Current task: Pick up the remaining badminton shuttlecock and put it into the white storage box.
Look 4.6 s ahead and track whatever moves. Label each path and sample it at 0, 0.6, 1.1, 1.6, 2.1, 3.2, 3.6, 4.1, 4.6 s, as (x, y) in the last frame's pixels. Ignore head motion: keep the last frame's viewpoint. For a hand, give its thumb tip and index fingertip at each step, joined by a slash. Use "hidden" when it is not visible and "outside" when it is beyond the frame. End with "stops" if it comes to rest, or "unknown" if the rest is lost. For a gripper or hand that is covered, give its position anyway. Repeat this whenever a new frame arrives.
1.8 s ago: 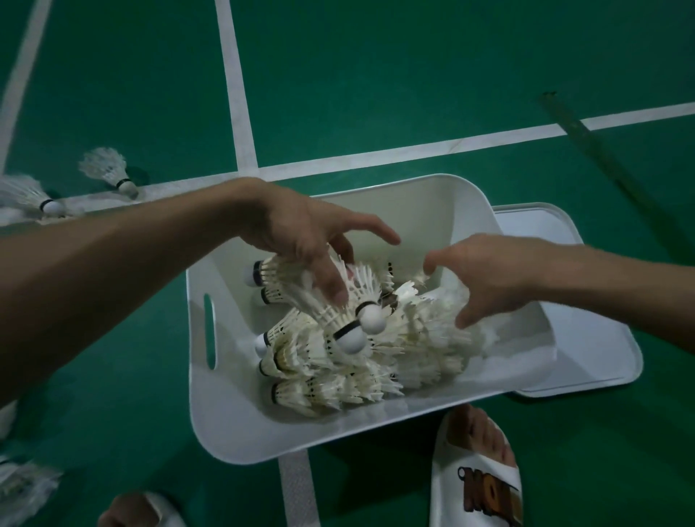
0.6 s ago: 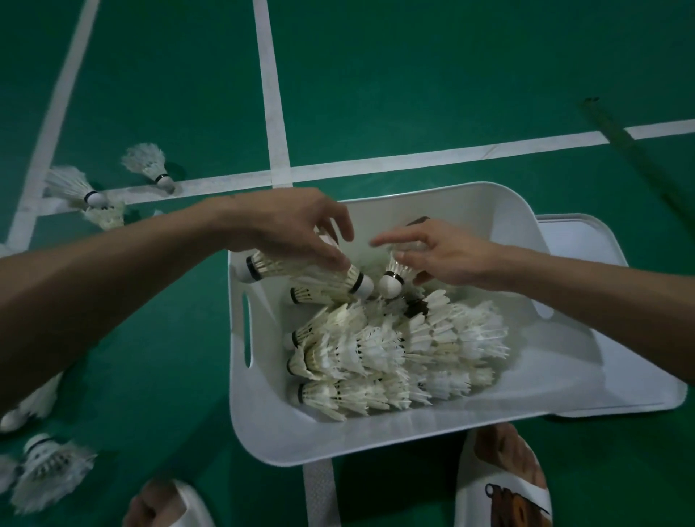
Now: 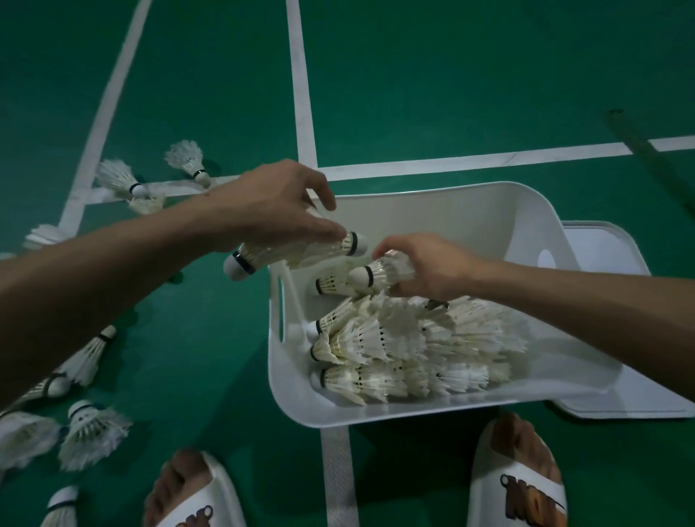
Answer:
white shuttlecock with black band: (382, 273) (326, 297) (328, 294) (321, 298) stops
white shuttlecock with black band: (337, 246) (297, 246) (296, 246) (318, 251) (359, 255) (347, 272) (338, 286) (340, 292) (340, 292)
white shuttlecock with black band: (253, 258) (219, 265) (218, 266) (238, 264) (275, 261) (264, 248) (269, 232) (327, 216) (379, 253)
left hand: (352, 228)/(341, 207) (312, 230)/(307, 207) (310, 233)/(306, 208) (337, 242)/(330, 204) (375, 238)/(358, 203) (304, 248)/(333, 225) (310, 245)/(323, 203) (351, 253)/(364, 167) (391, 294)/(385, 221)
right hand: (385, 290)/(372, 254) (316, 316)/(325, 277) (319, 319)/(324, 280) (350, 281)/(341, 220) (361, 278)/(350, 204) (341, 287)/(323, 238) (336, 308)/(332, 257) (350, 290)/(347, 237) (377, 285)/(376, 224)

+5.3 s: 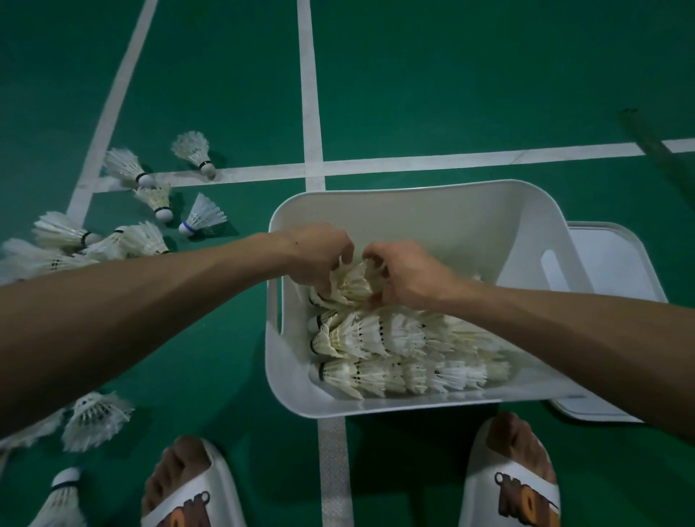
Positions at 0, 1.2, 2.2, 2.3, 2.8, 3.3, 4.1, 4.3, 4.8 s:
white shuttlecock with black band: (194, 153) (194, 153) (211, 154) (223, 160) (301, 107) (429, 254) (372, 280) stops
white shuttlecock with blue band: (201, 215) (201, 215) (193, 195) (194, 191) (234, 132) (370, 227) (353, 251) (359, 250) (392, 254)
cream shuttlecock with black band: (156, 201) hidden (169, 190) (168, 186) (194, 127) (344, 211) (360, 229) (363, 233) (371, 242)
left hand: (333, 294)/(348, 261) (209, 216)/(184, 175) (202, 205)/(197, 178) (206, 201)/(198, 161) (245, 149)/(241, 88) (378, 243)/(405, 183) (358, 269)/(349, 216) (363, 270)/(357, 215) (381, 275)/(403, 212)
right hand: (362, 306)/(358, 257) (210, 185)/(216, 167) (210, 165)/(203, 134) (221, 172)/(207, 131) (293, 134)/(290, 82) (418, 276)/(427, 227) (381, 301)/(381, 248) (386, 299)/(386, 231) (396, 277)/(388, 218)

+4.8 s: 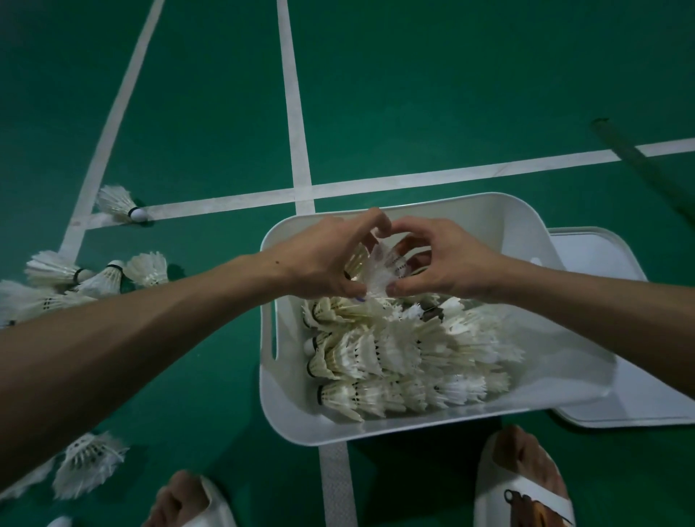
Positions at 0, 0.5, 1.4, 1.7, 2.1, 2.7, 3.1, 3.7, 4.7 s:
white shuttlecock with blue band: (380, 272) (412, 277) (384, 293) (384, 293) (384, 293) (384, 293) (384, 293) (384, 293) hidden
cream shuttlecock with black band: (357, 262) (348, 267) (363, 258) (405, 249) (452, 259) (403, 286) (409, 291) stops
cream shuttlecock with black band: (148, 269) (148, 269) (148, 269) (148, 269) (148, 269) (148, 269) (148, 269) (148, 269) (151, 284)
left hand: (371, 294)/(388, 230) (347, 290)/(378, 238) (354, 288)/(361, 244) (398, 274)/(396, 243) (368, 317)/(417, 257) (345, 318)/(407, 261) (343, 312)/(380, 255) (227, 241)/(224, 205) (126, 327)/(122, 264)
right hand: (386, 294)/(375, 237) (416, 289)/(415, 259) (399, 297)/(394, 241) (410, 285)/(400, 232) (462, 278)/(455, 241) (411, 299)/(407, 268) (418, 305)/(413, 254) (274, 235)/(285, 205) (142, 291)/(131, 257)

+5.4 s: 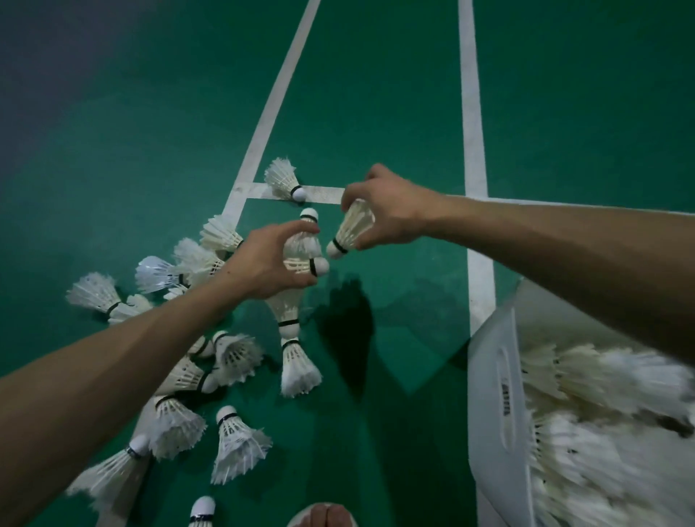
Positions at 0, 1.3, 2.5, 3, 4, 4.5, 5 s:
cream shuttlecock with black band: (351, 228) outside outside stops
white shuttlecock with black band: (304, 236) (640, 368) outside outside outside outside outside
cream shuttlecock with black band: (304, 266) (623, 408) (692, 407) outside hidden hidden (680, 411)
white shuttlecock with black band: (286, 311) (533, 410) (588, 418) (664, 439) hidden hidden (594, 387)
left hand: (318, 278)/(321, 226) (627, 439)/(654, 381) outside outside unknown
right hand: (351, 245)/(340, 206) outside outside outside outside outside outside

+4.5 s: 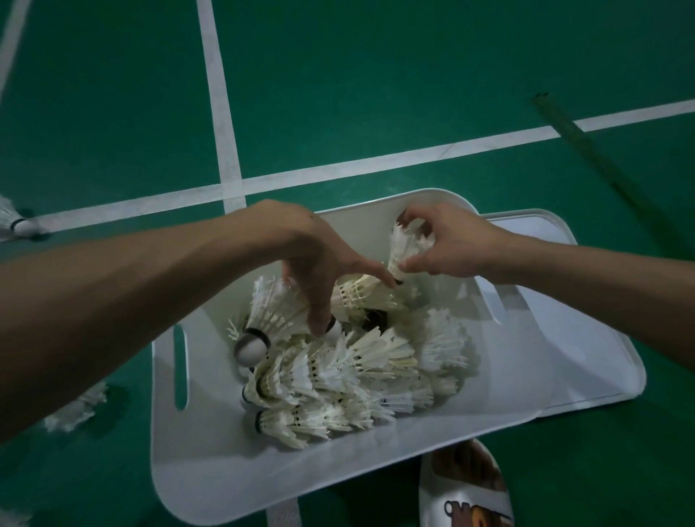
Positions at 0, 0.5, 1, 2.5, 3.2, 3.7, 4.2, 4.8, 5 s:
white shuttlecock with black band: (407, 249) (395, 276) (396, 288) stops
cream shuttlecock with black band: hidden (321, 315) (334, 293) (400, 267) (382, 309) (349, 340) (275, 425) (274, 420) (280, 424)
white shuttlecock with black band: hidden (258, 323) (268, 328) (325, 320) (302, 325) (251, 283) (247, 282) (244, 282) (240, 286)
right hand: (393, 266)/(392, 224) (399, 295)/(392, 268) (400, 294)/(403, 241) (399, 245)/(394, 243) (339, 293)/(360, 287) (342, 393)/(310, 342) (255, 466)/(249, 417) (243, 448)/(240, 413) (257, 464)/(249, 428)

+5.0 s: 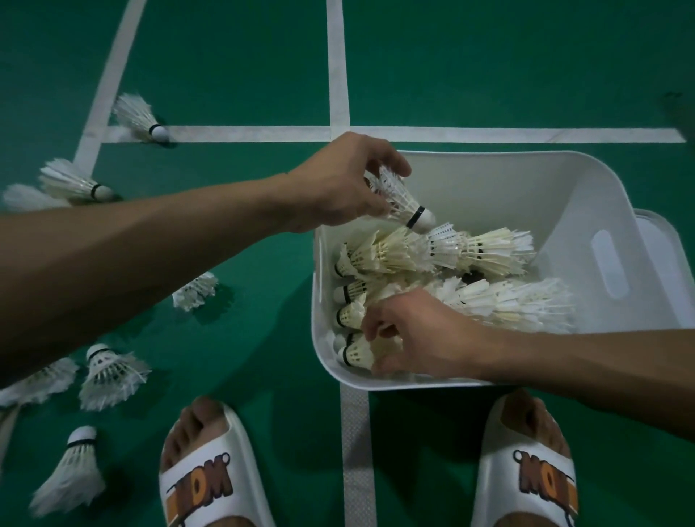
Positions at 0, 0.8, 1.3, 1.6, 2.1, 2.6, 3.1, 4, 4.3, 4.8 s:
white shuttlecock with black band: (402, 202) (430, 257) (447, 247) (435, 263) (418, 342) (391, 347) (382, 349) hidden hidden hidden
white shuttlecock with black band: (193, 290) (193, 290) (193, 290) (193, 290) (193, 290) (193, 290) (193, 290) (193, 290) (193, 290) (197, 269)
white shuttlecock with black band: (74, 181) (74, 181) (74, 181) (74, 181) (74, 181) (74, 181) (74, 181) (74, 181) (74, 181) (106, 188)
left hand: (390, 214)/(410, 174) (413, 263)/(436, 245) (425, 276)/(438, 208) (409, 288)/(426, 229) (387, 259)/(394, 239) (380, 260)/(391, 243) (353, 212)/(363, 184) (125, 236)/(114, 208) (73, 179)/(43, 152) (102, 206)/(105, 169)
right hand: (368, 368)/(360, 338) (417, 280)/(428, 212) (436, 275)/(434, 202) (434, 296)/(425, 219) (409, 364)/(385, 297) (392, 360)/(373, 309) (377, 278)/(376, 238) (148, 258)/(167, 222) (149, 274)/(151, 235) (166, 260)/(161, 245)

